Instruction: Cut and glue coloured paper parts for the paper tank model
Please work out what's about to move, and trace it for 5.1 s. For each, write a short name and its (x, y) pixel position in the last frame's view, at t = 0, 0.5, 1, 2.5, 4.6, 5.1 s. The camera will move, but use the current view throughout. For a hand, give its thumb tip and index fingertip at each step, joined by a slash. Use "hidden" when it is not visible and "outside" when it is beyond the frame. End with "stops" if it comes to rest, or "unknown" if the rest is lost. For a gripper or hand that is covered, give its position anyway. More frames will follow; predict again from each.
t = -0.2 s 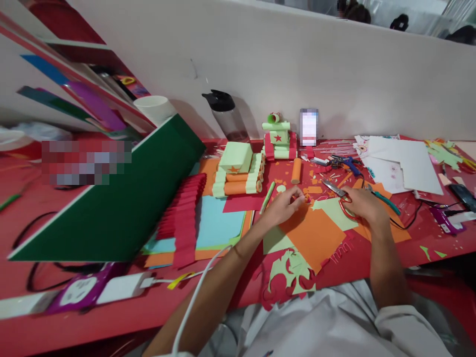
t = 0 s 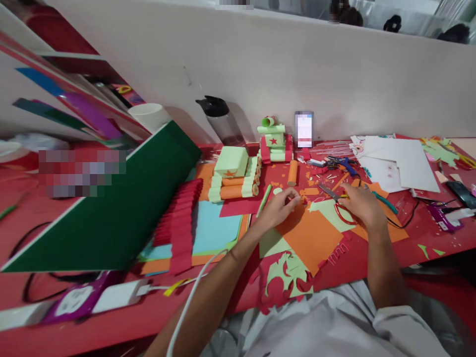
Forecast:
blue hot glue gun: (341, 163) (341, 163) (341, 163) (338, 160) (307, 174) (311, 172)
left hand: (302, 197)/(297, 203) (307, 199)/(300, 203) (303, 195)/(301, 201) (288, 197)/(289, 200) (295, 208)/(305, 204) (298, 196)/(301, 197)
right hand: (340, 199)/(340, 188) (306, 203)/(305, 205) (306, 200)/(304, 205) (343, 167)/(348, 165) (303, 196)/(309, 197) (306, 192)/(314, 194)

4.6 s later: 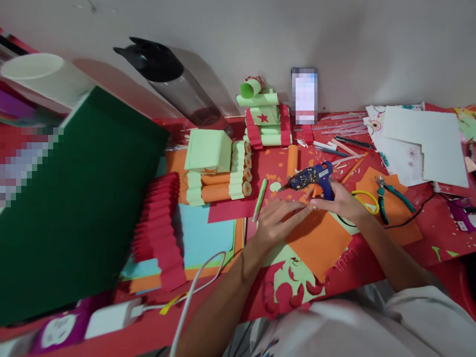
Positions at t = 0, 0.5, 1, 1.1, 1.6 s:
left hand: (300, 215)/(311, 210) (304, 200)/(306, 198) (311, 201)/(307, 206) stops

